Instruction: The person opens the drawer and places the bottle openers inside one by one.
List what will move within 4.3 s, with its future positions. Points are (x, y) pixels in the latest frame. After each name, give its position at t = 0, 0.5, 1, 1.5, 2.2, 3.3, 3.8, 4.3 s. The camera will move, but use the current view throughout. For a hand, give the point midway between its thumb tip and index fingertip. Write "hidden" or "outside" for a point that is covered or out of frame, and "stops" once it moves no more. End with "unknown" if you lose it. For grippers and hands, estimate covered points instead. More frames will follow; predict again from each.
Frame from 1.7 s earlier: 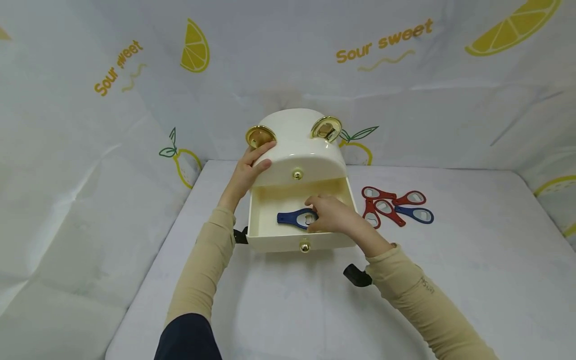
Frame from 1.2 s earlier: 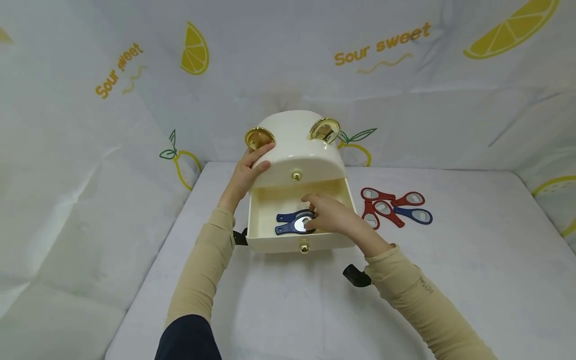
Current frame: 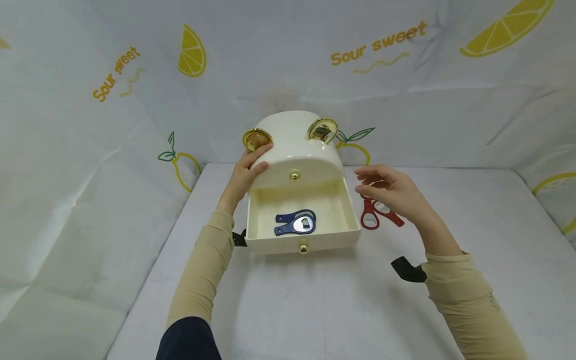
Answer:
red bottle opener: (388, 212) (388, 212) (388, 212) (387, 211) (388, 212) (371, 185) (331, 185) (293, 202)
right hand: (364, 181) (396, 194) (404, 209) (403, 219) (406, 222) (392, 196) (354, 195) (314, 209)

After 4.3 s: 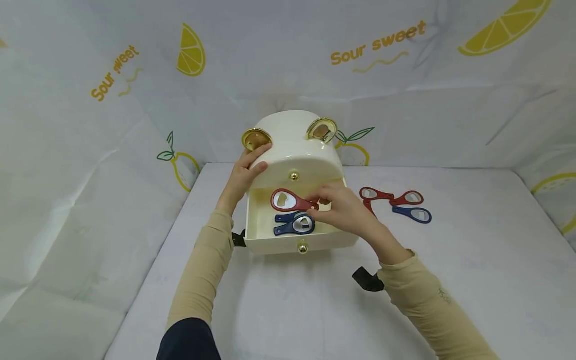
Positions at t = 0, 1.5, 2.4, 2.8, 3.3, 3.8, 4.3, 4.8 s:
red bottle opener: (292, 202) (295, 223) stops
wide cream drawer with gold knob: (300, 217) (300, 217) (300, 217) (300, 217) (300, 217) (300, 217) (300, 212) (296, 204)
right hand: (314, 210) (314, 224) (310, 213) (316, 238) (310, 256) (308, 254) (309, 244) (303, 223)

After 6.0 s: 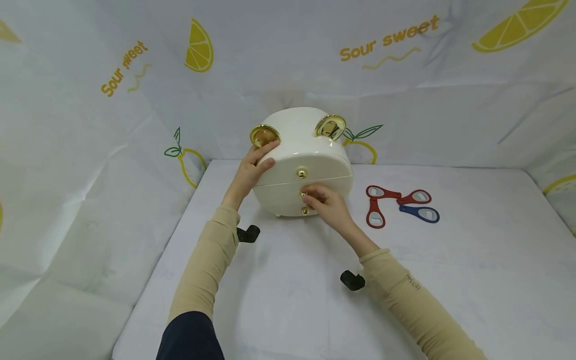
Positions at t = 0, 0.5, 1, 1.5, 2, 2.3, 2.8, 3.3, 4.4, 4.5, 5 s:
rounded cream drawer with gold knob: (304, 210) (304, 210) (304, 210) (304, 210) (304, 210) (304, 209) (304, 208) (304, 209) (309, 223) (310, 225) (309, 228)
left hand: (284, 149) (286, 153) (285, 156) (284, 156) stops
right hand: (308, 195) (309, 195) (309, 194) (309, 195) (316, 210) (310, 213) (309, 211) (310, 214) (319, 243) (320, 244) (318, 252)

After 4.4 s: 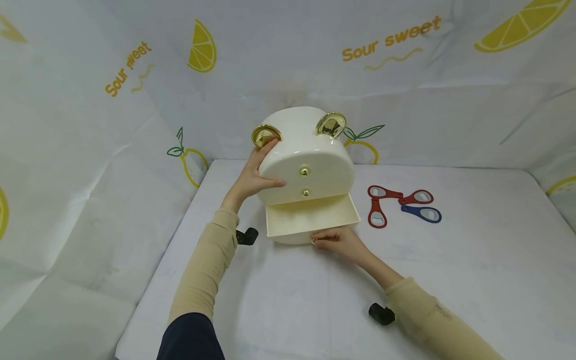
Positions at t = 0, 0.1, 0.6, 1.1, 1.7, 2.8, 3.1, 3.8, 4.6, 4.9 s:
right hand: (321, 242) (321, 244) (320, 251) (321, 253) (322, 255) (378, 212) (381, 215) (384, 220) (389, 219) (390, 216)

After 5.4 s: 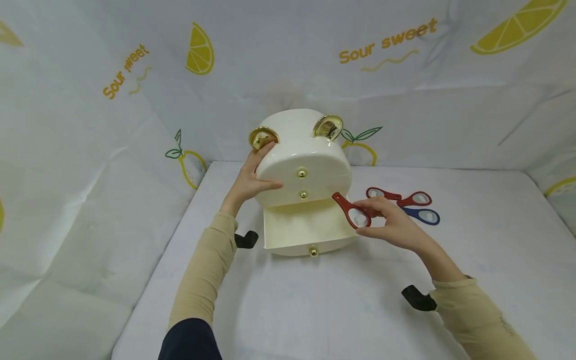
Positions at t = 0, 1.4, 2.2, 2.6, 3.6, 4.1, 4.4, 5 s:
red bottle opener: (353, 212) (302, 227) stops
right hand: (362, 219) (312, 233) (314, 235) (314, 234) (323, 215) (365, 194) (394, 190) (426, 193)

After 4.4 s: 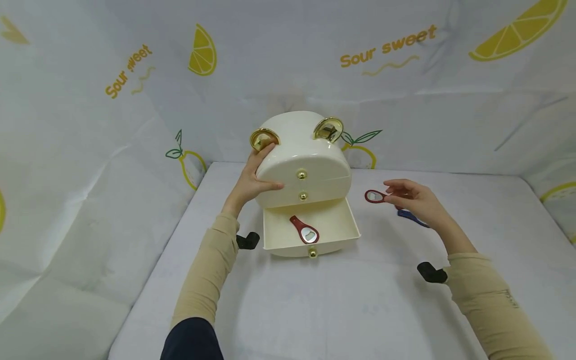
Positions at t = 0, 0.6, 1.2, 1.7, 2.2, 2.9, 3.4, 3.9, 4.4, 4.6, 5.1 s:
blue bottle opener: (416, 218) (416, 218) (416, 218) (419, 216) (420, 216) (413, 217) (398, 208) (360, 206) (321, 214) (315, 216) (310, 223)
right hand: (393, 192) (424, 196) (433, 210) (435, 218) (437, 220) (432, 222) (416, 214) (377, 210) (335, 217) (327, 219) (321, 224)

